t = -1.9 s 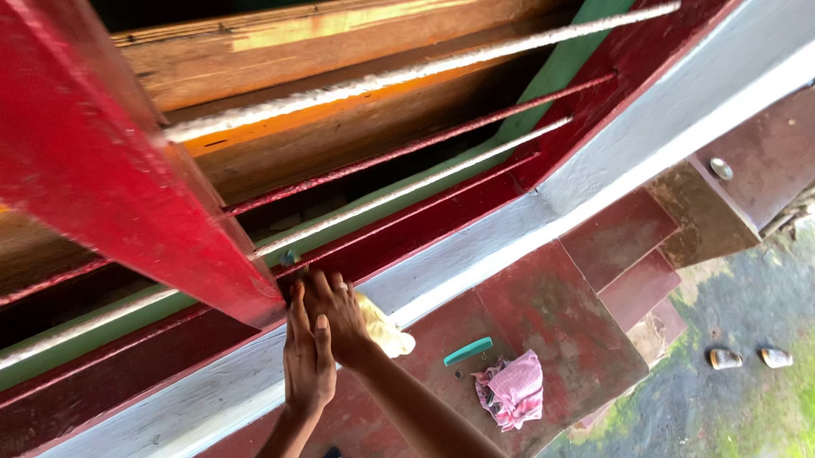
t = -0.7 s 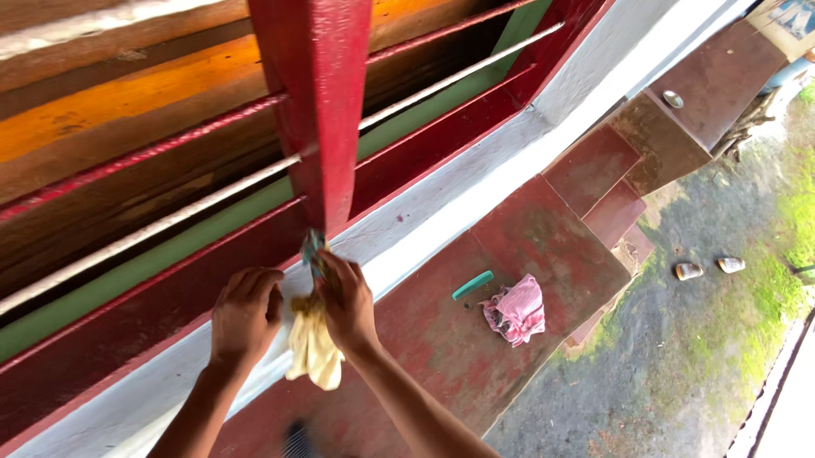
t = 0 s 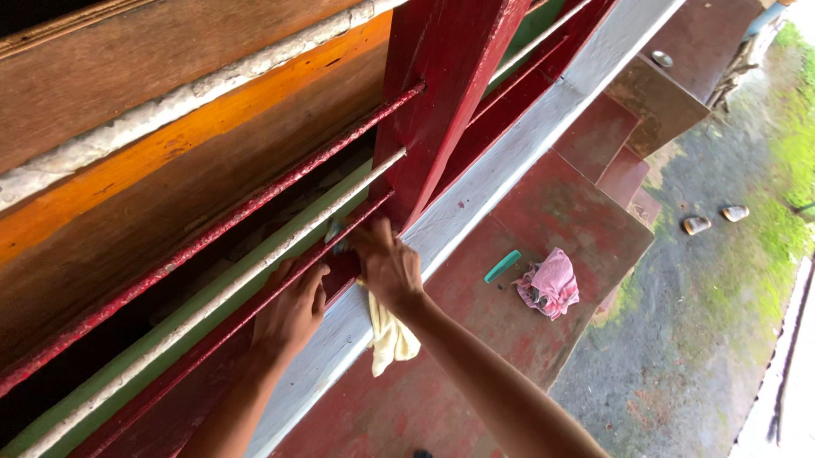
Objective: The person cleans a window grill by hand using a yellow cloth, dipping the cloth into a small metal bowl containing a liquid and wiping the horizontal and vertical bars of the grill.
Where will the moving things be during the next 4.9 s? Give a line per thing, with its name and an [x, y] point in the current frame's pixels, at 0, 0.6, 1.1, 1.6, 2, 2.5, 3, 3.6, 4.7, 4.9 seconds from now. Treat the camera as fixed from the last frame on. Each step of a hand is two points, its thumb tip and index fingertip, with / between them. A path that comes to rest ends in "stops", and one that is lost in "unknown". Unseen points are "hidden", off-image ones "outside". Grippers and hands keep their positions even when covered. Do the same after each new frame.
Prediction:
yellow cloth with blue patch: [387, 326] [380, 331] [385, 321] [381, 311] [360, 352] [361, 352] [327, 394] [315, 405] outside outside
left hand: [319, 291]/[322, 269] [310, 282]/[321, 256] [312, 281]/[323, 254] [321, 281]/[326, 267] [295, 298]/[294, 287] [226, 323]/[226, 321] [187, 344]/[189, 329] [155, 398]/[140, 382] outside outside
right hand: [365, 238]/[342, 224] [373, 245]/[378, 219] [362, 235]/[373, 227] [381, 240]/[384, 222] [357, 271]/[361, 262] [266, 337]/[264, 314] [231, 386]/[234, 362] [218, 398]/[228, 386] [184, 415]/[198, 400] outside

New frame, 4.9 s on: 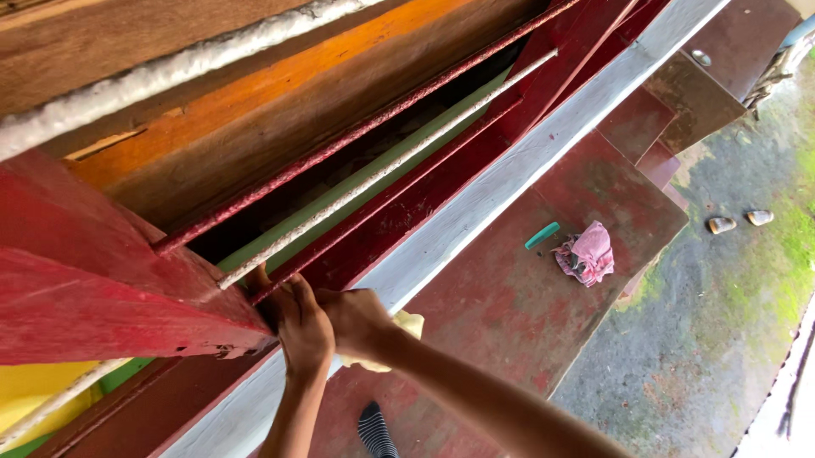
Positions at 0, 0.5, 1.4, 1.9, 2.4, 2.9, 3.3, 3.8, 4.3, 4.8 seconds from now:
yellow cloth with blue patch: [400, 329] [422, 301] outside outside outside outside outside outside outside outside
left hand: [294, 273]/[264, 259] [317, 302]/[295, 279] [170, 456]/[175, 443] outside outside outside outside outside outside outside
right hand: [311, 330]/[308, 303] [328, 291]/[346, 272] [208, 410]/[216, 376] [191, 422]/[182, 387] [182, 390]/[189, 379] [211, 375]/[220, 355] [214, 381]/[232, 335] outside outside outside

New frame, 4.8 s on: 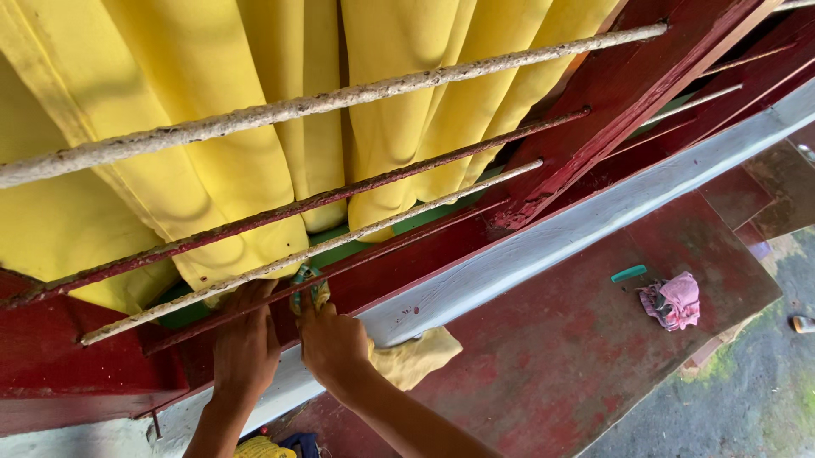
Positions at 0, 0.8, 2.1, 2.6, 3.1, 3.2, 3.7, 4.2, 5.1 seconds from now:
yellow cloth with blue patch: [395, 360] [315, 404] [297, 380] [288, 378] [307, 409] [356, 378] [357, 393] [443, 313] [525, 283]
left hand: [268, 314]/[270, 278] [228, 338]/[210, 301] [344, 248]/[311, 274] [343, 249]/[317, 270] [341, 247]/[312, 270] [341, 247]/[311, 271] [415, 226]/[385, 230] [489, 195]/[465, 189] [499, 188]/[496, 174]
right hand: [318, 329]/[328, 309] [280, 358]/[263, 320] [202, 357]/[211, 349] [204, 342]/[207, 334] [303, 325]/[293, 307] [365, 291]/[365, 281] [266, 350]/[281, 339] [451, 230]/[454, 235] [521, 246]/[511, 228]

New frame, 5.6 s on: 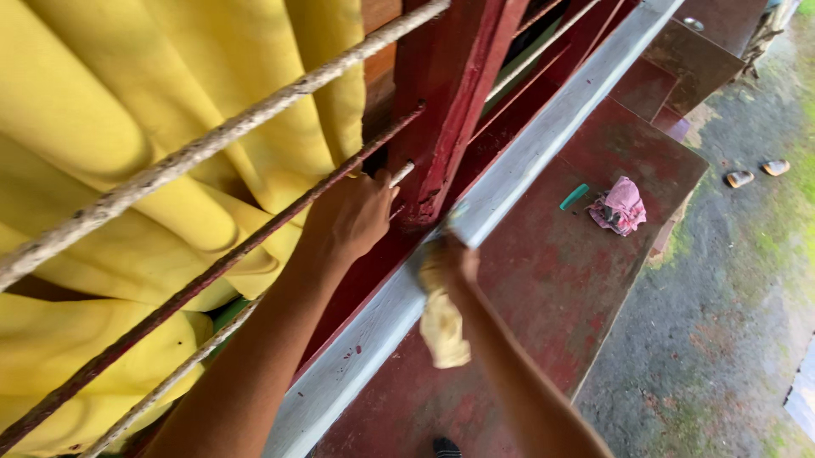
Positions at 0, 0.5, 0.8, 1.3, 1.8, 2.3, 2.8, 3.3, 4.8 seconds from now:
yellow cloth with blue patch: [441, 316] [405, 328] [454, 303] [521, 215] [512, 218] [528, 184] [541, 172] [547, 154] [595, 101]
left hand: [392, 193]/[382, 192] [411, 222]/[412, 207] [500, 215]/[503, 203] [537, 82]/[532, 80] [533, 79]/[524, 57] [527, 63]/[530, 51] [530, 58]/[528, 51] [558, 39]/[550, 35] [577, 25]/[564, 34]
right hand: [454, 236]/[445, 237] [433, 236]/[416, 240] [483, 174]/[477, 183] [468, 173]/[469, 169] [496, 141]/[498, 138] [519, 107]/[519, 115] [516, 112]/[507, 115] [541, 85]/[547, 96] [601, 63]/[587, 50]

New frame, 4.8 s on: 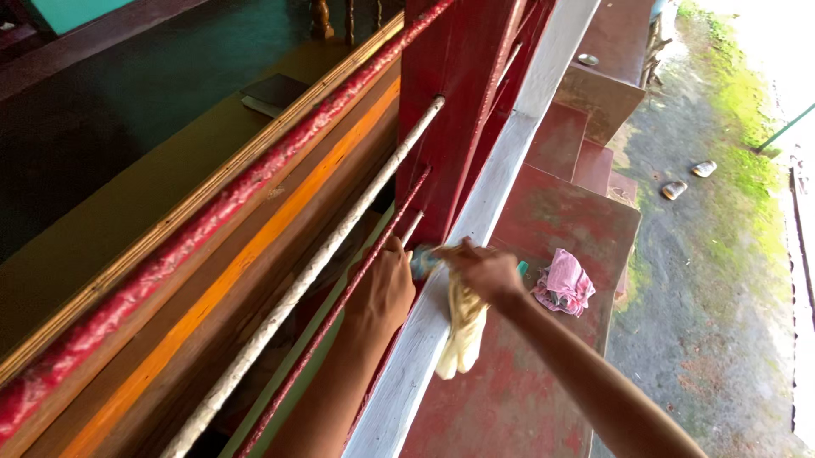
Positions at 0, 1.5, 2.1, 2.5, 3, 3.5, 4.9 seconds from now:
yellow cloth with blue patch: [463, 316] [451, 338] [460, 184] [485, 253] [486, 240] [494, 218] [521, 154]
left hand: [402, 254]/[393, 258] [458, 256]/[463, 225] [518, 223]/[521, 207] [482, 167]/[479, 137] [483, 128]/[480, 119] [499, 82]/[486, 93] [504, 70]/[496, 76]
right hand: [460, 260]/[437, 249] [449, 244]/[448, 238] [493, 218]/[500, 203] [461, 191]/[460, 189] [467, 191]/[464, 179] [468, 191]/[472, 194] [500, 115]/[493, 112]

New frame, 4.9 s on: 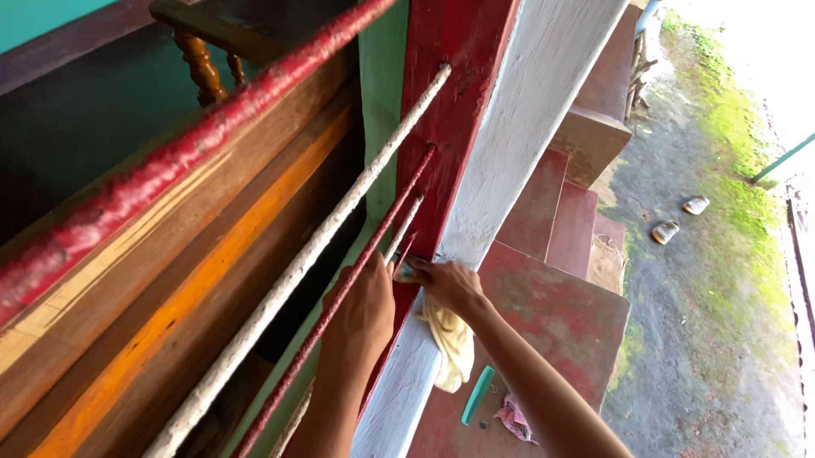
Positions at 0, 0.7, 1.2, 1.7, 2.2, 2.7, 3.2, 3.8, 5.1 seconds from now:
yellow cloth with blue patch: [448, 337] [461, 339] [445, 340] [447, 346] [431, 376] [430, 388] [437, 387] outside [505, 358]
left hand: [384, 266]/[377, 267] [390, 265]/[379, 275] [392, 264]/[380, 266] [393, 267]/[379, 271] [391, 262]/[382, 271] [391, 264]/[382, 274] [391, 260]/[383, 269] [391, 256]/[377, 265] [504, 286]/[489, 289]
right hand: [417, 273]/[410, 260] [435, 278]/[424, 261] [397, 271]/[398, 268] [415, 277]/[413, 258] [397, 314]/[415, 305] [417, 276]/[422, 291] [391, 339]/[414, 311] outside [518, 299]/[510, 283]

